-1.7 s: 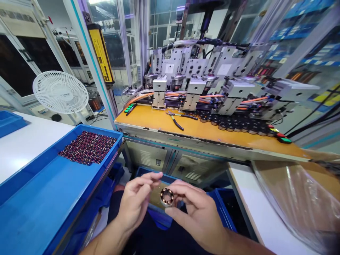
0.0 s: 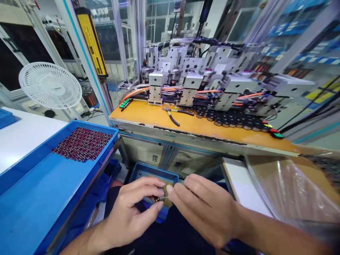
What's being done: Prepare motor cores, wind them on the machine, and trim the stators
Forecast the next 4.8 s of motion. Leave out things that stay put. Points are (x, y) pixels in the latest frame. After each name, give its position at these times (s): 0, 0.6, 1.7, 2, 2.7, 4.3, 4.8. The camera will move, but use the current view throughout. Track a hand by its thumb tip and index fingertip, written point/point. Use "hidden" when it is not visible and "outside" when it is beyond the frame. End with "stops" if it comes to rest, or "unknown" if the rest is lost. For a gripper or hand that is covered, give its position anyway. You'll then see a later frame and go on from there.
copper-wound stator: (159, 197) (150, 190) (146, 183) (144, 184) (145, 186) (144, 192) (144, 190)
green and black cutting pliers: (173, 115) (173, 115) (169, 209) (168, 208) (167, 209) hidden hidden
left hand: (159, 202)/(166, 197) (148, 199)/(154, 198) (145, 192)/(149, 188) (144, 193)/(148, 190) (145, 195)/(150, 191) (142, 201)/(134, 185) (141, 200)/(137, 182)
right hand: (188, 210)/(170, 200) (172, 122)/(174, 115) (178, 245)/(165, 202) (176, 240)/(162, 202) (171, 237)/(162, 201) unknown

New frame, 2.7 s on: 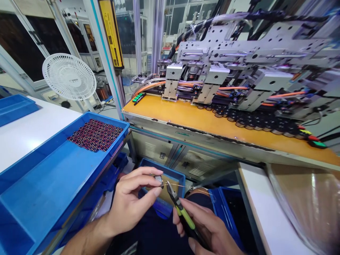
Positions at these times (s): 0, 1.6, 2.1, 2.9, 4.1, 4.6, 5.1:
copper-wound stator: (159, 181) (157, 187) (157, 185) (87, 182) hidden hidden hidden
green and black cutting pliers: (179, 207) hidden hidden (167, 110) (173, 101) stops
left hand: (158, 190)/(164, 187) (153, 196)/(149, 179) (152, 194)/(152, 177) (85, 177)/(92, 175) unknown

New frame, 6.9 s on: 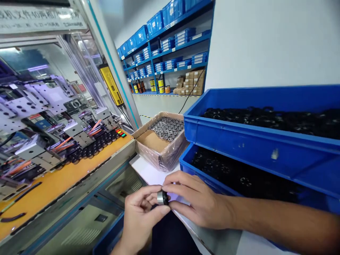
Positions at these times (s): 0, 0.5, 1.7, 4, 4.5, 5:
silver metal motor core: (160, 198) (158, 199) (159, 202) (129, 204) (152, 211) (156, 208)
black plastic insulator cap: (166, 198) (162, 199) (164, 202) (126, 205) (149, 212) (153, 208)
left hand: (170, 208)/(163, 188) (169, 210)/(162, 189) (171, 214)/(162, 192) (139, 213)/(133, 194) (166, 228)/(156, 202) (170, 222)/(161, 197)

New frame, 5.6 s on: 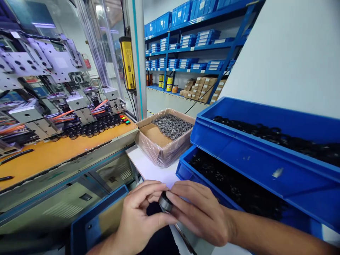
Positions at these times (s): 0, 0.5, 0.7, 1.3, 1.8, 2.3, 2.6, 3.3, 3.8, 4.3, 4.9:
silver metal motor core: (165, 203) (167, 198) (167, 198) (81, 144) hidden hidden hidden hidden hidden hidden hidden
silver metal motor core: hidden hidden hidden hidden hidden hidden hidden (144, 187) (155, 195) (161, 195) (162, 198)
black plastic insulator cap: hidden hidden hidden hidden hidden hidden hidden (166, 184) (165, 195) (165, 194) (166, 199)
left hand: (179, 219)/(170, 192) (165, 204)/(167, 186) (162, 201)/(165, 181) (87, 145)/(87, 144) (104, 135)/(104, 129) (175, 142)/(174, 138) (173, 140)/(171, 138) (147, 195)/(148, 180) (164, 208)/(159, 188) (168, 208)/(165, 188) (172, 214)/(167, 190)
right hand: (177, 208)/(169, 199) (173, 201)/(167, 194) (175, 201)/(167, 195) (196, 168)/(193, 160) unknown

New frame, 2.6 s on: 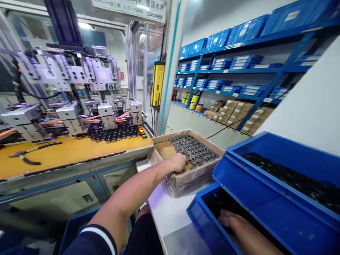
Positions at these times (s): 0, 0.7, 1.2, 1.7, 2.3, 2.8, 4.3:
silver metal motor core: hidden (148, 223) (159, 239) (166, 242) (167, 249) (166, 251) (166, 254)
black plastic insulator cap: hidden (175, 231) (172, 246) (172, 244) (173, 252) (172, 254) outside
left hand: (190, 167)/(187, 163) (150, 236)/(155, 216) outside/(166, 233) outside/(174, 236) outside/(175, 240) outside/(175, 241) outside/(174, 242)
right hand: (223, 226)/(220, 235) (181, 235)/(177, 237) outside (180, 252)/(175, 243) outside/(173, 245) outside/(173, 247) outside/(172, 250)

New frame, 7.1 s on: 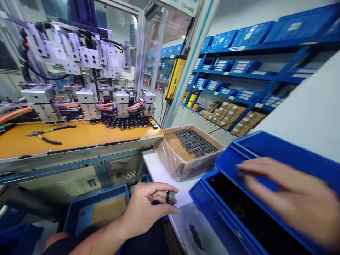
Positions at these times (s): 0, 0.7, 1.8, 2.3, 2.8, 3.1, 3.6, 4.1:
silver metal motor core: (171, 198) (112, 223) outside outside outside (1, 28) (18, 41) (66, 99)
black plastic insulator cap: (167, 197) (107, 223) outside outside outside outside (14, 40) hidden
black plastic insulator cap: hidden (115, 227) outside outside outside (7, 29) (20, 40) hidden
left hand: (182, 214)/(177, 193) (124, 247)/(124, 208) outside outside outside (9, 43)/(10, 25) (11, 44)/(29, 49) (43, 99)/(49, 99)

